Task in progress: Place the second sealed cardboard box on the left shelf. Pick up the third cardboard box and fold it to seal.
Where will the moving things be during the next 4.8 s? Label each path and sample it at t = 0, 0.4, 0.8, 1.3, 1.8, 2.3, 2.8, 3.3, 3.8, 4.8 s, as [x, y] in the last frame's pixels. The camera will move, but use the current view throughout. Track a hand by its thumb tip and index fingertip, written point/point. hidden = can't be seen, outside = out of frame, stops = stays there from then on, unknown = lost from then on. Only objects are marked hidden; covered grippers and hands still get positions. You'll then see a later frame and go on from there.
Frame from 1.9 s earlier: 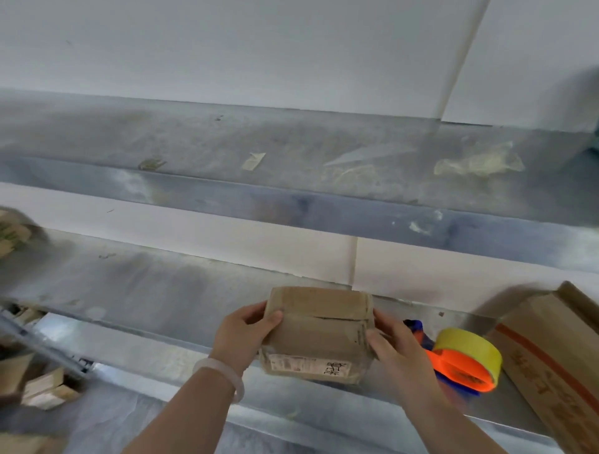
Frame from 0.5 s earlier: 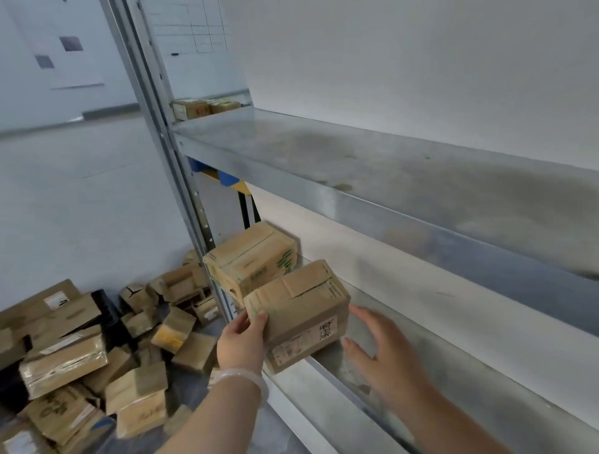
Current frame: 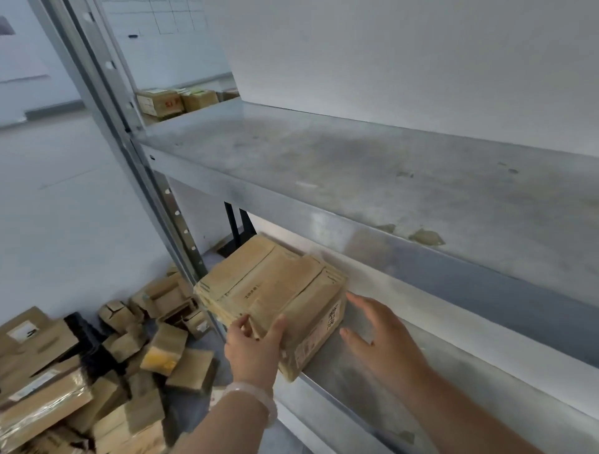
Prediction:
small cardboard box with white label: [298, 314] [295, 307] [291, 300] [291, 300] hidden hidden hidden hidden hidden hidden
left hand: [280, 314]/[245, 314] [292, 338]/[291, 295] [293, 331]/[294, 296] outside unknown
right hand: [342, 328]/[346, 290] [327, 328]/[339, 296] [333, 356]/[353, 319] outside unknown

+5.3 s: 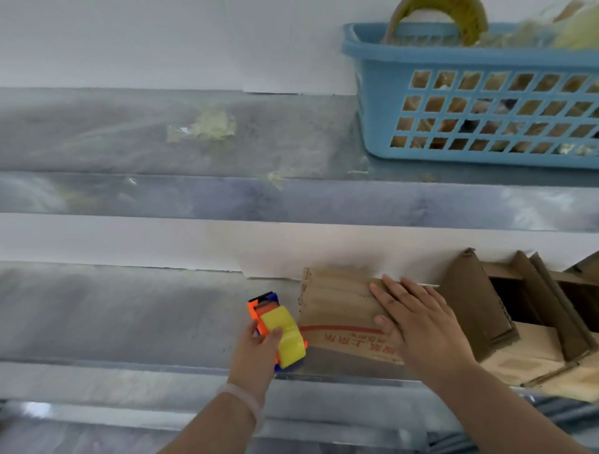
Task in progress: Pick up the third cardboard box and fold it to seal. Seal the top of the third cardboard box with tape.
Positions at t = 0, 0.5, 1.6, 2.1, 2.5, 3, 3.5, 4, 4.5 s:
cardboard box with red stripe: [351, 314] [322, 321] [332, 324] [331, 332] stops
blue and orange tape dispenser: [278, 332] [216, 308] [388, 294] [355, 288] [351, 292] [354, 296] [354, 307] [358, 310] [365, 306]
left hand: [279, 330]/[279, 320] [191, 324]/[199, 296] [307, 289]/[309, 271] [307, 249]/[326, 259] [313, 275]/[318, 270] [315, 284]/[319, 280] [324, 279]/[337, 281] [331, 289]/[333, 288] [328, 283]/[333, 283]
right hand: [378, 312]/[372, 285] [352, 315]/[348, 270] [411, 259]/[394, 236] [367, 283]/[358, 246] [364, 288]/[350, 249] [369, 292]/[354, 253] [369, 303]/[355, 263] [374, 303]/[359, 261] [382, 298]/[367, 261]

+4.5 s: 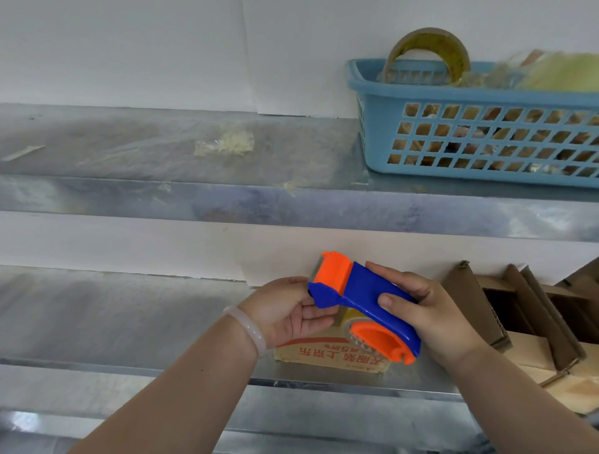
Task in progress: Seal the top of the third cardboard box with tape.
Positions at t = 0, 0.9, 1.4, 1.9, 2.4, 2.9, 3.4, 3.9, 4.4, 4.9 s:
blue and orange tape dispenser: [365, 307] [371, 307] [370, 309] [373, 300] [376, 293] [378, 296] [384, 299] [391, 323] [395, 319] [398, 313]
left hand: [331, 289]/[336, 289] [340, 272]/[339, 277] [329, 276]/[333, 271] [331, 280]/[330, 278] [333, 284]/[334, 280] [329, 288]/[332, 281] [336, 283]/[341, 278] [334, 263]/[343, 249] [358, 305]/[358, 289] [352, 302]/[356, 283]
right hand: [381, 301]/[367, 267] [389, 285]/[375, 266] [390, 294]/[380, 269] [387, 293]/[376, 259] [392, 289]/[379, 254] [393, 291]/[381, 255] [403, 298]/[395, 258] [413, 299]/[388, 287] [421, 296]/[387, 291] [427, 293]/[400, 284]

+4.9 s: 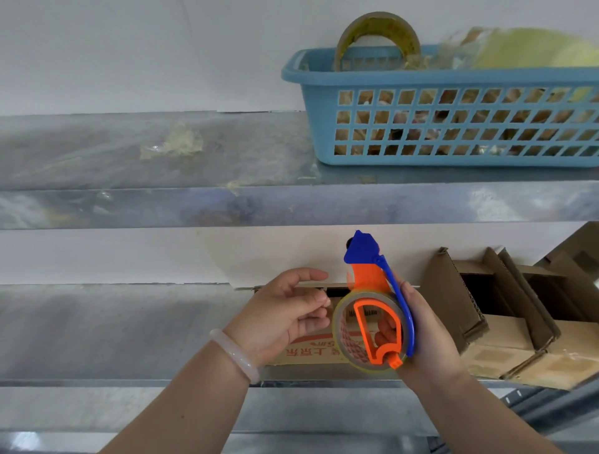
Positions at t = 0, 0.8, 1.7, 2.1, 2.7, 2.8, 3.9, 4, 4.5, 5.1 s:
cardboard box with red stripe: [316, 335] [316, 335] [316, 335] [316, 335] [278, 324] [276, 325] [266, 326] stops
blue and orange tape dispenser: [373, 305] [360, 302] [375, 314] [404, 320] [381, 314] [372, 312] [382, 323] [384, 323] [388, 327] [375, 334]
small scrap of clear tape: hidden [237, 180] [232, 196] stops
left hand: [325, 298]/[329, 279] [241, 195]/[240, 157] [338, 312]/[350, 308] [376, 319]/[385, 321] [289, 337]/[292, 284] [306, 328]/[300, 281] [361, 313]/[366, 299] [364, 319]/[363, 296] [364, 322]/[373, 311] [353, 295]/[351, 297]
right hand: [399, 284]/[374, 276] [388, 281]/[363, 264] [413, 289]/[354, 296] [422, 320]/[396, 299] [406, 316]/[385, 315] [394, 312]/[374, 312] [402, 322]/[385, 318] [411, 323]/[387, 318] [410, 325]/[377, 319] [406, 354]/[382, 299]

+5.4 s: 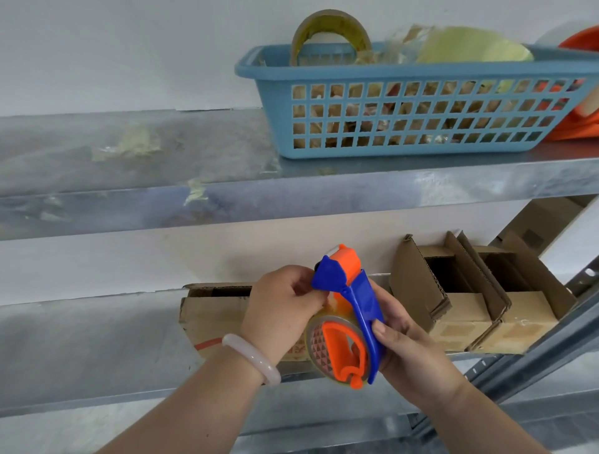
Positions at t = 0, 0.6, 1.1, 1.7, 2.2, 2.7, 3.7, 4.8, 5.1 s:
blue and orange tape dispenser: [343, 316] [345, 324] [344, 336] [344, 330] [347, 321] [341, 332] [288, 297] [248, 287] [249, 283]
left hand: [328, 287]/[329, 285] [324, 284]/[323, 286] [312, 300]/[316, 300] [305, 310]/[315, 305] [310, 290]/[313, 289] [305, 302]/[310, 298] [204, 267]/[208, 275] [187, 283]/[197, 291] [191, 281]/[195, 290]
right hand: [368, 331]/[349, 285] [371, 338]/[347, 291] [368, 350]/[346, 299] [357, 352]/[351, 302] [363, 336]/[359, 288] [360, 352]/[350, 296] [297, 303]/[284, 261] [237, 281]/[218, 258] [241, 278]/[225, 253]

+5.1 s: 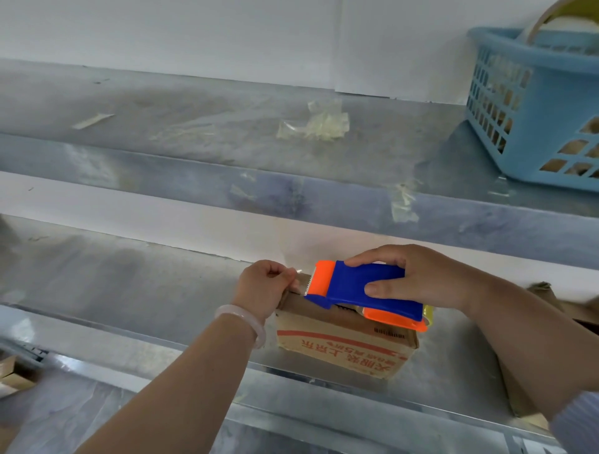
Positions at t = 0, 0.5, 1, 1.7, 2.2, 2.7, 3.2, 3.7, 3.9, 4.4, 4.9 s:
cardboard box with red stripe: [344, 333] [344, 333] [344, 333] [356, 340] [358, 337] [356, 329] [351, 332] [348, 332] [354, 334] [348, 334] [321, 328]
blue and orange tape dispenser: [366, 293] [371, 297] [366, 299] [364, 300] [392, 301] [435, 302] [451, 320] [443, 321] [442, 321] [439, 323] [407, 320]
left hand: [291, 267]/[294, 277] [284, 274]/[289, 284] [280, 285]/[281, 296] [303, 270]/[315, 273] [301, 274]/[309, 288] [297, 273]/[305, 284] [288, 275]/[295, 288] [284, 274]/[278, 257] [344, 327]/[350, 292] [355, 301]/[349, 281] [330, 298]/[318, 288]
right hand: [358, 284]/[346, 254] [366, 294]/[350, 259] [354, 295]/[339, 264] [348, 294]/[335, 267] [384, 300]/[367, 265] [425, 296]/[404, 262] [444, 317]/[429, 282] [433, 318]/[422, 282] [431, 319]/[419, 283] [430, 322]/[417, 286] [401, 319]/[388, 283]

